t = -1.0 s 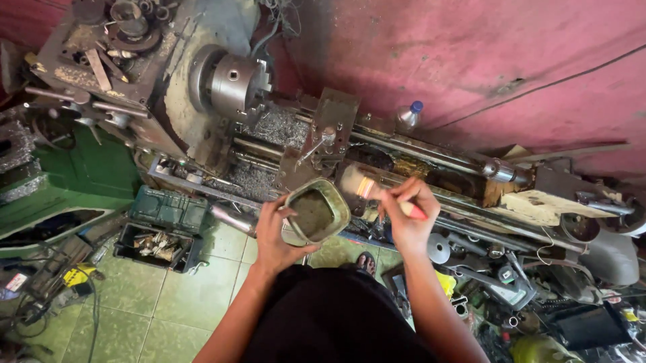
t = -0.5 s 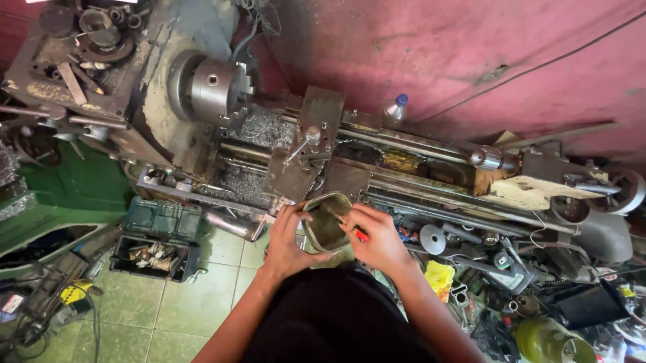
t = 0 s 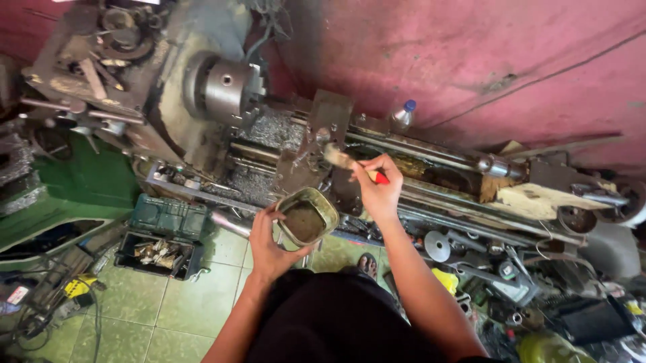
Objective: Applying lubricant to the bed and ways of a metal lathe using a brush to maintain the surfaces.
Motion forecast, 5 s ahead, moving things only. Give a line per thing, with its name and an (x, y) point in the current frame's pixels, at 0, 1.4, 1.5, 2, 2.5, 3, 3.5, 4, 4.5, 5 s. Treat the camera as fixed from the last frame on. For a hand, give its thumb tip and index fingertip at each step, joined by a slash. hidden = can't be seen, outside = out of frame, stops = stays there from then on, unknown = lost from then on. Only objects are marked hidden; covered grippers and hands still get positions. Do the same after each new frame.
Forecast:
square plastic oil container: (306, 217) (293, 220) (292, 220) (293, 218) (300, 217) (301, 216) (320, 215) (341, 213) (330, 222) (327, 222)
paintbrush with red-tipped handle: (355, 166) (330, 112) (331, 109) (332, 105) (320, 106) (311, 110) (319, 111) (332, 108) (328, 108) (340, 117)
left hand: (313, 243)/(283, 220) (303, 246)/(268, 225) (303, 246)/(267, 225) (304, 245)/(267, 223) (309, 244)/(275, 221) (311, 242)/(275, 218) (326, 247)/(294, 218) (334, 243)/(316, 212) (321, 251)/(307, 217) (325, 250)/(304, 219)
right hand: (355, 165)/(367, 172) (332, 106)/(335, 104) (329, 100)/(331, 101) (318, 94)/(326, 87) (311, 96)/(317, 97) (307, 108)/(304, 103) (312, 112)/(320, 112) (331, 104)/(331, 99) (323, 105)/(329, 109) (336, 117)/(346, 121)

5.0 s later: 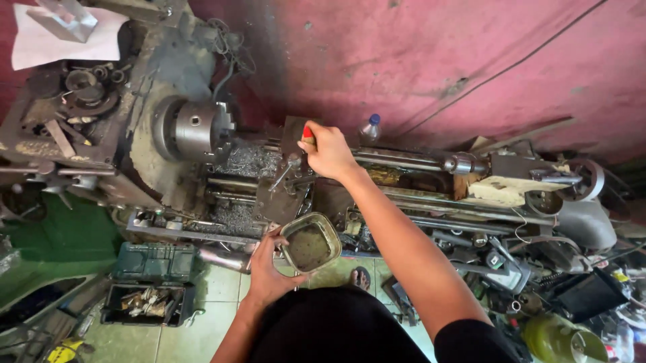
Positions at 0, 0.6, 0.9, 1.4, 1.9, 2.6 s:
square plastic oil container: (310, 243) (317, 246) (318, 245) (320, 245) (326, 245) (324, 249)
paintbrush with red-tipped handle: (307, 141) (322, 151) (329, 143) (303, 147) (314, 148) (325, 143)
left hand: (312, 271)/(287, 243) (317, 276)/(294, 247) (318, 275)/(296, 244) (320, 274)/(298, 245) (327, 275)/(305, 245) (326, 280)/(300, 249)
right hand: (303, 142)/(313, 144) (313, 137)/(322, 143) (327, 128)/(335, 138) (294, 145)/(304, 150) (306, 141)/(319, 147) (326, 130)/(331, 135)

